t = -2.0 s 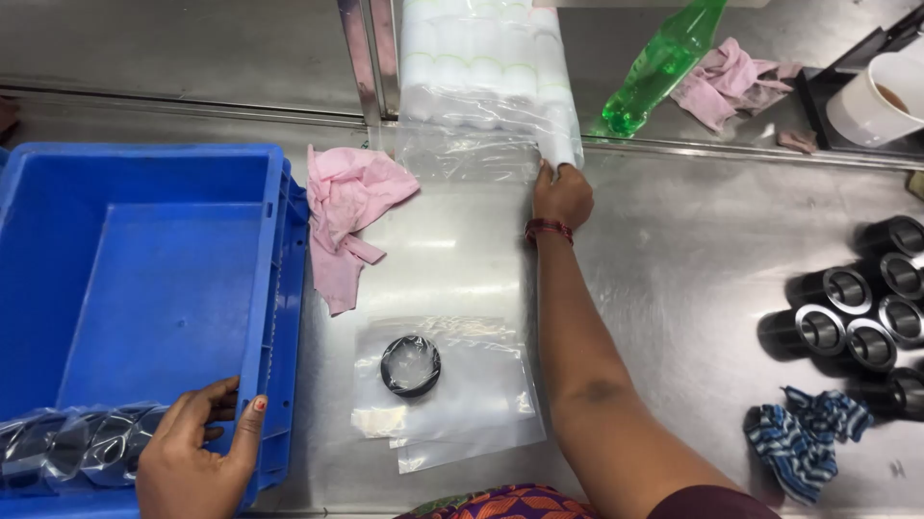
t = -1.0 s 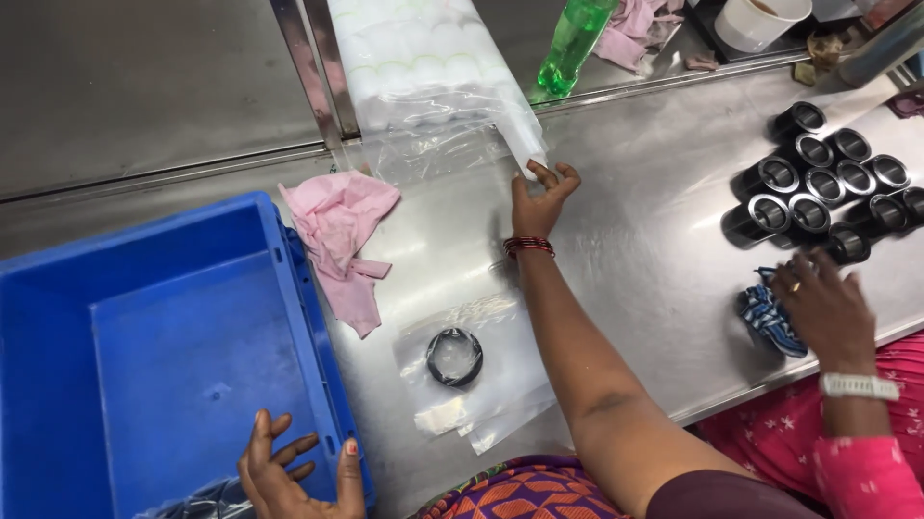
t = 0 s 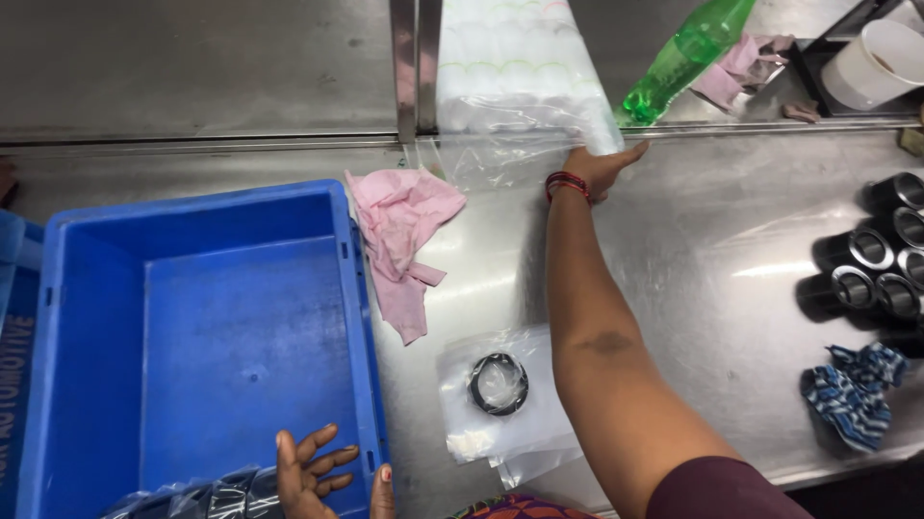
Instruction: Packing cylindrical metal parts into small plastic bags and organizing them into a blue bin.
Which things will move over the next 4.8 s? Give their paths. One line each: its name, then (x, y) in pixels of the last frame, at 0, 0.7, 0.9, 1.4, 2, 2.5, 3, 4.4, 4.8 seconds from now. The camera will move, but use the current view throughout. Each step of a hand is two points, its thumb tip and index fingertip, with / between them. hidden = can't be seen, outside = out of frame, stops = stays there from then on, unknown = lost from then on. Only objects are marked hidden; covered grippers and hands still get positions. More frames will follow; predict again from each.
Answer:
stack of small clear plastic bags: (599, 130) (601, 146) (613, 165) (641, 191) (714, 242) (693, 352) (700, 371) (654, 392) (664, 403)
left hand: (377, 463)/(275, 437) (378, 462)/(283, 431) (382, 460)/(287, 424) (410, 451)/(314, 403) (505, 429)/(467, 377) (638, 329)/(609, 316) (673, 410)/(585, 321) (701, 452)/(644, 357) (590, 385)/(589, 339)
right hand: (581, 146)/(650, 144) (590, 165)/(660, 171) (608, 186)/(681, 192) (654, 214)/(716, 224) (761, 279)/(778, 246) (735, 373)/(758, 300) (711, 393)/(773, 311) (660, 401)/(632, 367) (707, 419)/(671, 331)

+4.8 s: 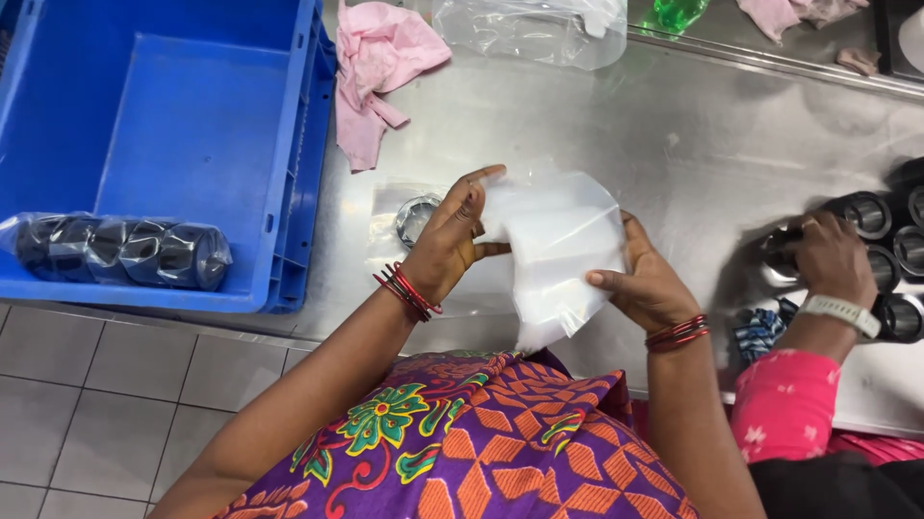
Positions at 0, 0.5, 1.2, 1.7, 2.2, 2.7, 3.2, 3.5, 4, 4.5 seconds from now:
stack of small clear plastic bags: (556, 252) (568, 282) (566, 277) (588, 284) (572, 276) (574, 297) (556, 217) (462, 220) (462, 264) (495, 267)
plastic-wrapped black metal ring: (417, 222) (417, 222) (417, 222) (417, 222) (417, 222) (429, 227) (424, 199) (354, 216) (412, 211) (415, 222)
left hand: (472, 190)/(503, 175) (481, 208)/(492, 206) (474, 200)/(479, 165) (574, 308)/(598, 311) (555, 342)/(562, 330) (458, 262)/(443, 192) (444, 198)/(422, 185) (346, 204)/(355, 207) (440, 232)/(398, 174) (457, 242)/(428, 181)
right hand: (592, 277)/(599, 207) (594, 301)/(621, 249) (601, 305)/(619, 244) (603, 287)/(612, 250) (635, 264)/(613, 258) (603, 297)/(614, 248) (590, 206)/(589, 134) (508, 203)/(507, 139) (472, 236)/(450, 180) (574, 203)/(565, 164)

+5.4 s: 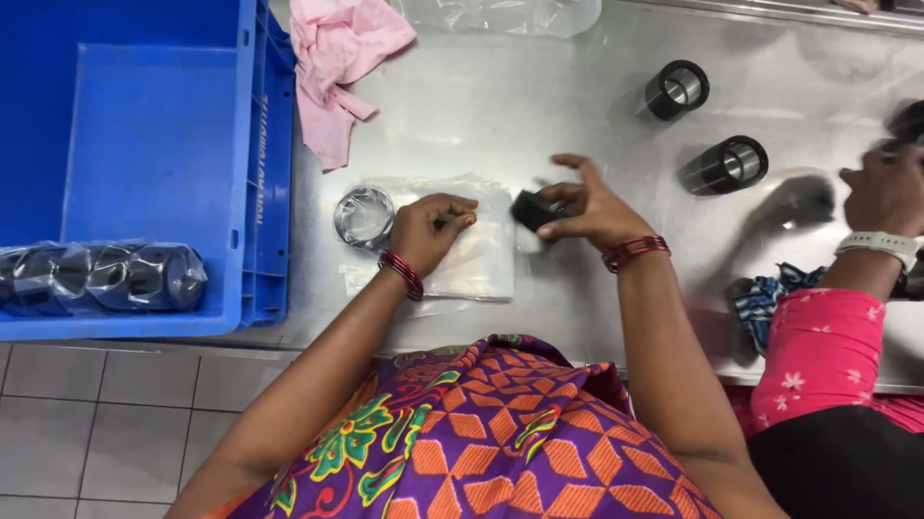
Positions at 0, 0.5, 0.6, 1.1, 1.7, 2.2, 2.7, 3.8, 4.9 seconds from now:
black cylindrical metal part: (534, 212) (499, 229) (489, 234) (486, 233) (592, 113) stops
black cylindrical metal part: (726, 164) (726, 164) (726, 164) (726, 164) (726, 164) (632, 206) hidden (572, 192) (540, 156)
black cylindrical metal part: hidden hidden hidden (783, 151) (783, 151) (783, 151) (783, 151) (783, 151) (449, 223)
small clear plastic bag: (484, 231) (469, 242) (494, 239) (484, 234) (592, 113) stops
small clear plastic bag: hidden hidden hidden hidden hidden (496, 240) (506, 234) (571, 192) (540, 156)
left hand: (471, 218)/(469, 215) (497, 195)/(496, 198) (492, 196)/(492, 201) (463, 236)/(477, 215) (493, 260)/(487, 245) (490, 237)/(487, 231) (512, 222)/(504, 218) (476, 250)/(473, 243) (474, 232)/(471, 229)
right hand: (540, 232)/(557, 155) (503, 264)/(500, 208) (475, 261)/(485, 207) (505, 255)/(508, 221) (608, 176)/(642, 122) (604, 238)/(625, 180) (537, 271)/(518, 227) (572, 220)/(577, 189) (515, 259)/(504, 231)

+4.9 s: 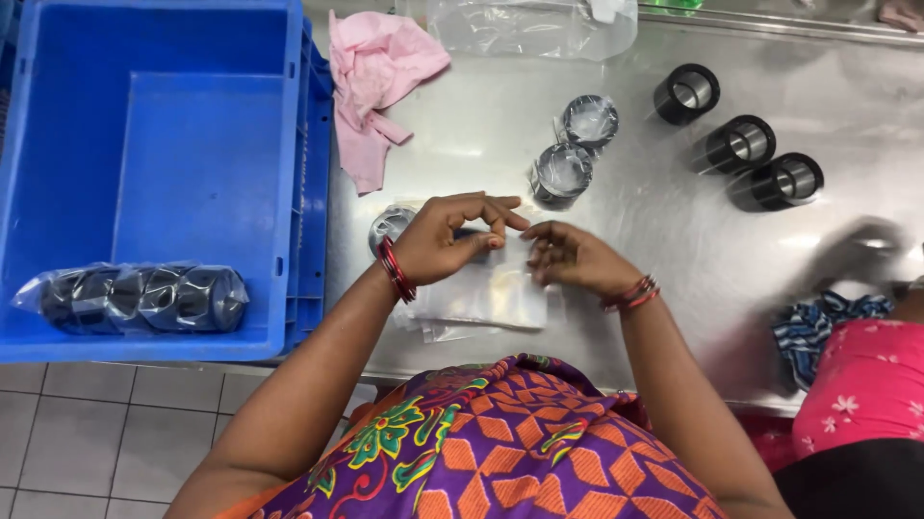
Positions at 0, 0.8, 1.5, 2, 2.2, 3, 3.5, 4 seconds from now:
black cylindrical metal part: (474, 235) (532, 244) (615, 170) stops
black cylindrical metal part: (784, 180) (784, 180) (767, 182) (613, 257) (562, 252) (527, 259) (604, 225) (589, 220)
black cylindrical metal part: (739, 144) (739, 144) (739, 144) (739, 144) (739, 144) (739, 144) (739, 144) (665, 169)
small clear plastic bag: (505, 252) (533, 244) (615, 170) stops
small clear plastic bag: hidden hidden hidden (532, 266) (548, 255) (524, 259) (602, 225) (589, 220)
left hand: (499, 244)/(496, 240) (511, 250)/(512, 232) (534, 274)/(527, 273) (530, 269)/(526, 264) (543, 258)/(542, 252) (505, 263)/(508, 247) (532, 287)/(535, 279) (534, 281)/(530, 276)
right hand: (535, 271)/(524, 243) (529, 273)/(530, 238) (725, 185)/(846, 176) (612, 275)/(625, 214) (609, 241)/(598, 224) (532, 290)/(527, 250) (598, 246)/(632, 202) (652, 200)/(674, 145)

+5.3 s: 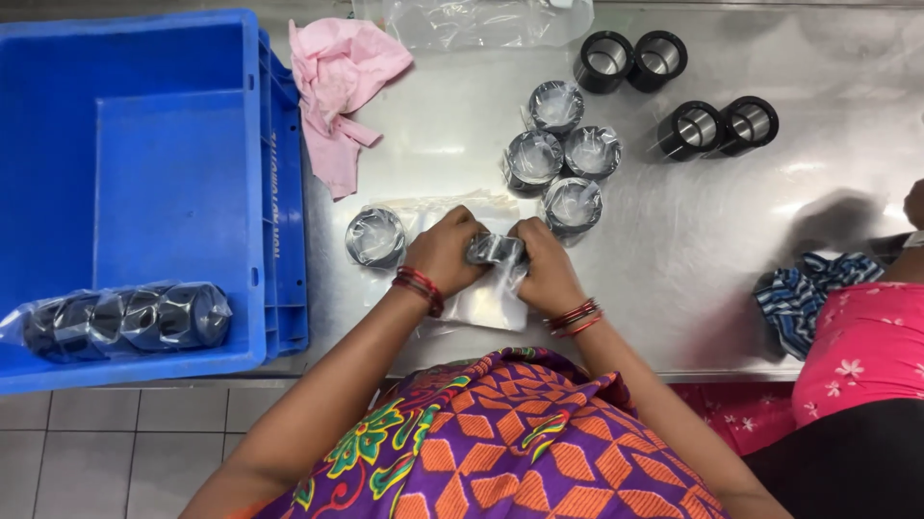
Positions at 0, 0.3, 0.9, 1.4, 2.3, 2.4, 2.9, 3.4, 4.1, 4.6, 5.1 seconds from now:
black cylindrical metal part: (572, 206) (572, 206) (572, 206) (572, 206) (572, 206) (572, 206) (572, 206) (572, 206) (583, 225) (204, 327) (169, 350)
black cylindrical metal part: (495, 249) (500, 252) (473, 189) (473, 189) (473, 189) (473, 189) (473, 189) (480, 185) (434, 215) stops
black cylindrical metal part: (690, 130) (690, 130) (664, 132) (598, 271) (488, 260) (486, 258) (506, 260) (578, 201) (591, 203) (221, 328) (198, 348)
small clear plastic bag: (572, 206) (572, 206) (572, 206) (572, 206) (572, 206) (572, 206) (572, 206) (572, 206) (583, 225) (204, 327) (169, 350)
small clear plastic bag: (495, 252) (499, 252) (473, 189) (473, 189) (473, 189) (473, 189) (473, 189) (480, 185) (434, 215) stops
small clear plastic bag: hidden hidden hidden (502, 272) (489, 264) (487, 260) (510, 258) (580, 200) (595, 201) (237, 320) (205, 346)
left hand: (488, 265)/(483, 237) (489, 272)/(474, 212) (514, 293)/(507, 284) (508, 278)/(505, 274) (471, 279)/(470, 231) (464, 274)/(467, 245) (492, 283)/(485, 244) (479, 222)/(463, 157) (426, 234)/(395, 163) (207, 226)/(271, 264) (220, 263)/(260, 286)
right hand: (498, 266)/(514, 243) (511, 258)/(516, 236) (650, 162)/(676, 93) (588, 304)/(588, 237) (494, 265)/(509, 250) (492, 273)/(502, 248) (512, 267)/(516, 244) (571, 247)/(587, 212) (562, 225)/(603, 179) (224, 360)/(169, 298) (232, 361)/(176, 330)

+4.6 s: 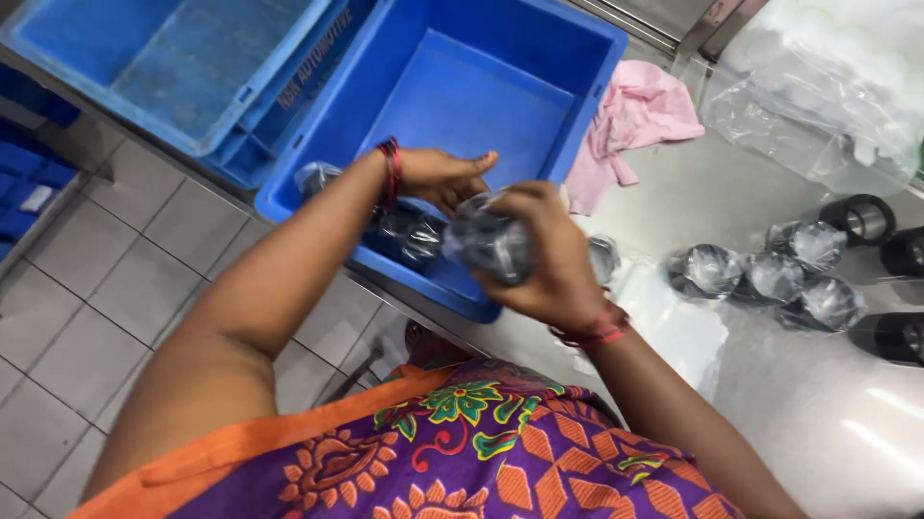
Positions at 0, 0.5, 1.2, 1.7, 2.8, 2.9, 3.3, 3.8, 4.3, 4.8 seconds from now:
black cylindrical metal part: (813, 245) (813, 245) (813, 245) (813, 245) (682, 232) (592, 181) (456, 201) hidden hidden hidden
black cylindrical metal part: (770, 277) (770, 277) (770, 277) (743, 321) (728, 251) (630, 198) (478, 212) hidden hidden hidden
black cylindrical metal part: (826, 303) (826, 303) (787, 278) (729, 217) (633, 193) (539, 154) (413, 175) hidden hidden hidden
black cylindrical metal part: (476, 238) (422, 237) (454, 261) stops
black cylindrical metal part: (707, 271) (707, 271) (722, 269) (726, 241) (677, 220) (578, 176) (429, 186) hidden hidden hidden
black cylindrical metal part: (502, 248) (450, 251) (481, 272) stops
small clear plastic bag: (813, 245) (813, 245) (813, 245) (813, 245) (682, 232) (592, 181) (456, 201) hidden hidden hidden
small clear plastic bag: (770, 277) (770, 277) (770, 277) (743, 321) (728, 251) (630, 198) (478, 212) hidden hidden hidden
small clear plastic bag: (826, 303) (826, 303) (787, 278) (729, 217) (633, 193) (539, 154) (413, 175) hidden hidden hidden
small clear plastic bag: (476, 238) (422, 237) (454, 261) stops
small clear plastic bag: (707, 271) (707, 271) (722, 269) (726, 241) (677, 220) (578, 176) (429, 186) hidden hidden hidden
small clear plastic bag: (502, 248) (450, 251) (481, 272) stops
left hand: (492, 157)/(493, 213) (469, 190)/(464, 224) (706, 307)/(711, 255) (735, 251)/(719, 201) (654, 221)/(640, 164) (576, 151)/(561, 119) (438, 128)/(441, 150) (469, 154)/(455, 164) (599, 204)/(615, 168) (688, 358)/(688, 346)
right hand: (478, 273)/(495, 203) (470, 276)/(457, 228) (749, 293)/(808, 253) (728, 330)/(748, 295) (756, 261)/(739, 201) (665, 185)/(642, 149) (483, 143)/(476, 146) (464, 133)/(474, 149) (717, 256)/(711, 252) (844, 334)/outside

